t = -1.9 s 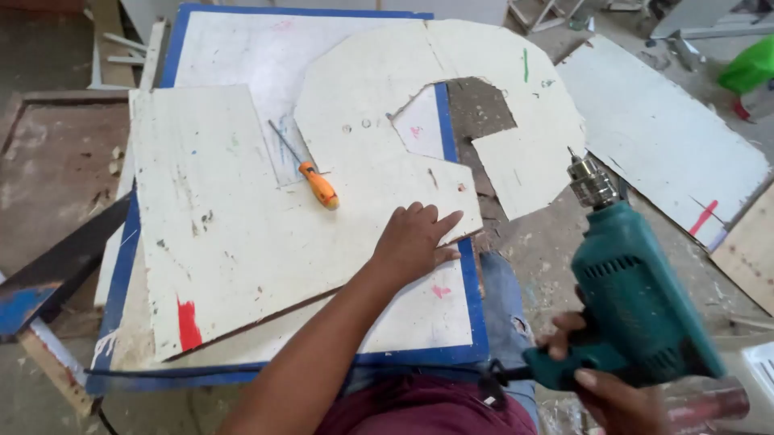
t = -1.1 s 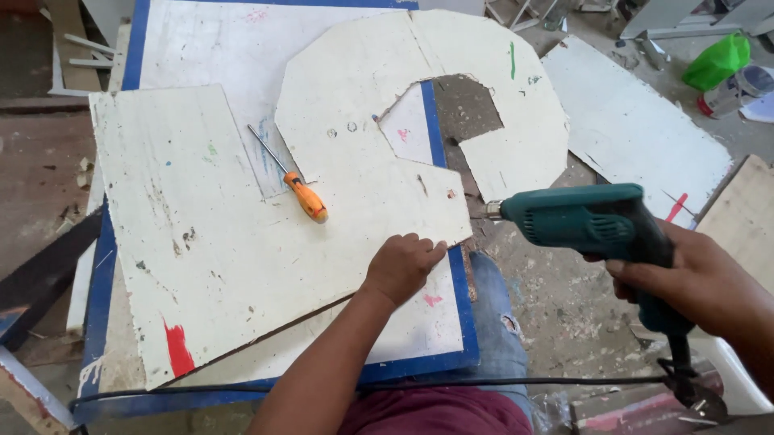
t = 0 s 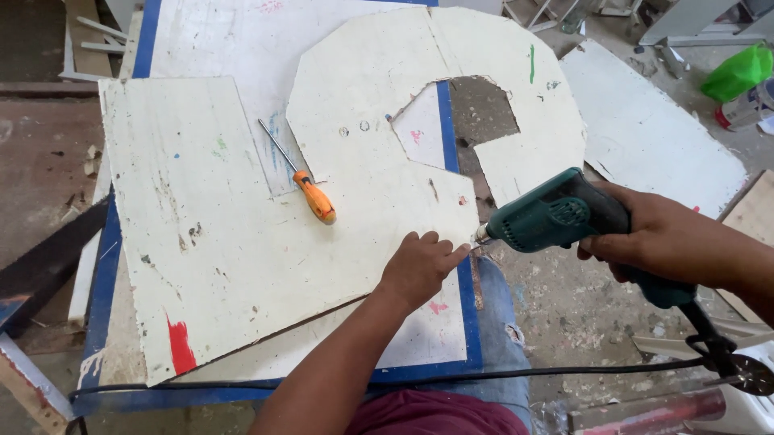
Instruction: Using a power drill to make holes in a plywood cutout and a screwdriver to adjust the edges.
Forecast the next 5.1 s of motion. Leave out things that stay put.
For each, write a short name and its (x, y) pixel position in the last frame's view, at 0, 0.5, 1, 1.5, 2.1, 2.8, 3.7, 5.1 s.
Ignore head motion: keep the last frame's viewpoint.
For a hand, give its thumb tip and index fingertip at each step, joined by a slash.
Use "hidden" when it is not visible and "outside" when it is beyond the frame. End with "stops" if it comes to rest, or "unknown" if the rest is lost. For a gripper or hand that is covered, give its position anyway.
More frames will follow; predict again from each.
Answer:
teal corded power drill: (566, 217) (565, 213) (562, 216) (553, 210) (549, 207) (555, 224) (546, 205) (548, 222)
left hand: (434, 261)/(466, 247) (435, 258)/(461, 250) (436, 259)/(461, 249) (439, 261)/(464, 247) (441, 260)/(463, 250) (442, 256)/(462, 247) (441, 255)/(459, 261) (441, 263)/(462, 256)
right hand: (583, 247)/(567, 216) (581, 246)/(566, 217) (578, 246)/(563, 212) (576, 238)/(555, 200) (575, 235)/(552, 198) (579, 258)/(560, 210) (573, 233)/(544, 193) (574, 250)/(546, 198)

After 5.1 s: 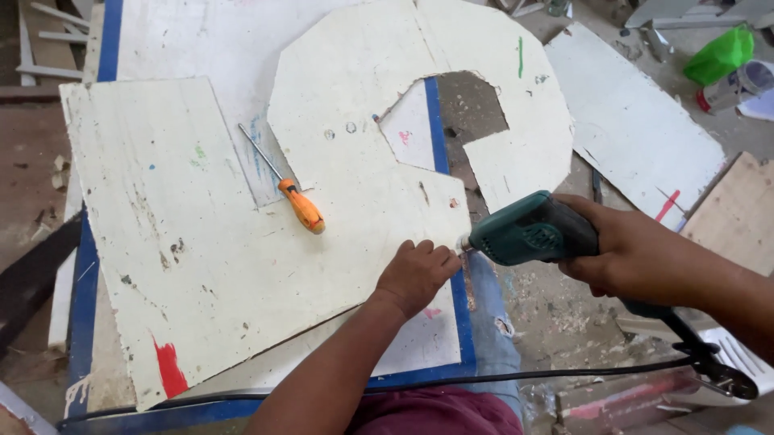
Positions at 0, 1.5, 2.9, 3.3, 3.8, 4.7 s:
teal corded power drill: (539, 236) (497, 236) (493, 235) (492, 234) (494, 237) (499, 248)
left hand: (432, 268)/(453, 262) (454, 258)/(450, 229) (453, 262)/(469, 228) (456, 262)/(470, 226) (465, 260)/(479, 226) (466, 255)/(468, 233)
right hand: (565, 266)/(537, 210) (475, 255)/(520, 216) (467, 254)/(529, 228) (466, 254)/(528, 226) (474, 257)/(526, 225) (487, 265)/(530, 234)

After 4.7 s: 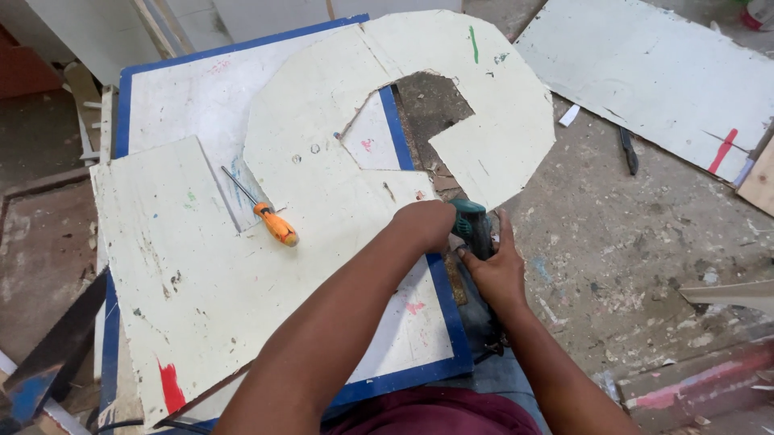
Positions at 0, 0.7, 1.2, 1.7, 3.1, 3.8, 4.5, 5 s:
teal corded power drill: (474, 230) (587, 246) (542, 231) (527, 239) (485, 218) (486, 212) (520, 177) (279, 214)
left hand: (445, 243)/(445, 220) (433, 244)/(420, 245) (437, 248)/(422, 243) (438, 251)/(418, 247) (433, 247)/(421, 246) (431, 247)/(423, 247) (437, 251)/(424, 245) (396, 229)/(382, 234)
right hand: (462, 249)/(507, 210) (597, 290)/(620, 240) (557, 269)/(575, 206) (547, 279)/(565, 206) (515, 253)/(494, 193) (518, 241)/(496, 187) (544, 214)/(541, 152) (306, 217)/(296, 230)

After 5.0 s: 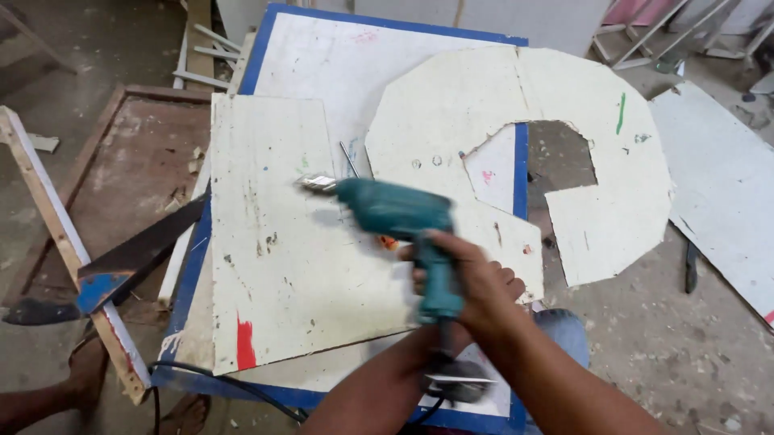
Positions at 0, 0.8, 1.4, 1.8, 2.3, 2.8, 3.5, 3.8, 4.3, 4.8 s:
teal corded power drill: (411, 220) (315, 238) (326, 240) stops
orange-handled screwdriver: (382, 232) (382, 232) (429, 170) (528, 277) (559, 270) (541, 278) (652, 291) (698, 325) (644, 302) (640, 301)
left hand: (485, 267)/(469, 267) (520, 303)/(512, 289) (494, 283)/(501, 269) (500, 278)/(513, 235) (518, 307)/(525, 274) (521, 306)/(523, 287) (517, 312)/(536, 293) stops
right hand: (434, 232)/(413, 239) (322, 238)/(341, 262) (433, 207)/(435, 186) (502, 281)/(507, 270) (533, 291)/(538, 282) (532, 298)/(536, 288) (662, 322)/(661, 288) (737, 334)/outside (657, 297)/(705, 274) (651, 297)/(699, 269)

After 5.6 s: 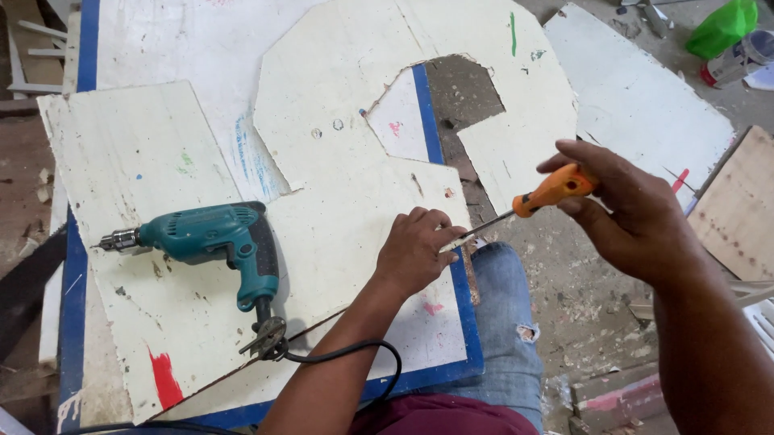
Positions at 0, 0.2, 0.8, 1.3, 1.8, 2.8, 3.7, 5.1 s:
right hand: (563, 197)/(561, 143) (556, 196)/(562, 158) (528, 197)/(553, 172) (546, 191)/(537, 129) (542, 197)/(549, 135) (539, 196)/(528, 158) (559, 200)/(546, 137) (534, 209)/(509, 152)

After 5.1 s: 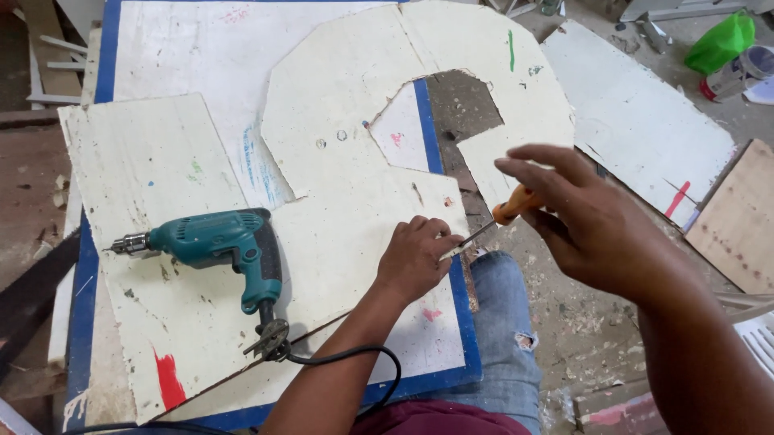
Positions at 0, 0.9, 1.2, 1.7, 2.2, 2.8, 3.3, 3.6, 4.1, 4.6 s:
orange-handled screwdriver: (508, 211) (504, 208) (501, 213) (504, 209) (493, 208) (494, 220) (521, 224) (498, 218) (494, 219) (505, 223)
right hand: (527, 217)/(502, 163) (512, 205)/(521, 159) (508, 208)/(527, 178) (512, 179)/(505, 154) (524, 148)/(491, 147) (497, 213)/(452, 182) (526, 228)/(473, 194) (535, 159)/(487, 185) (521, 160)/(489, 132) (515, 173)/(475, 167)

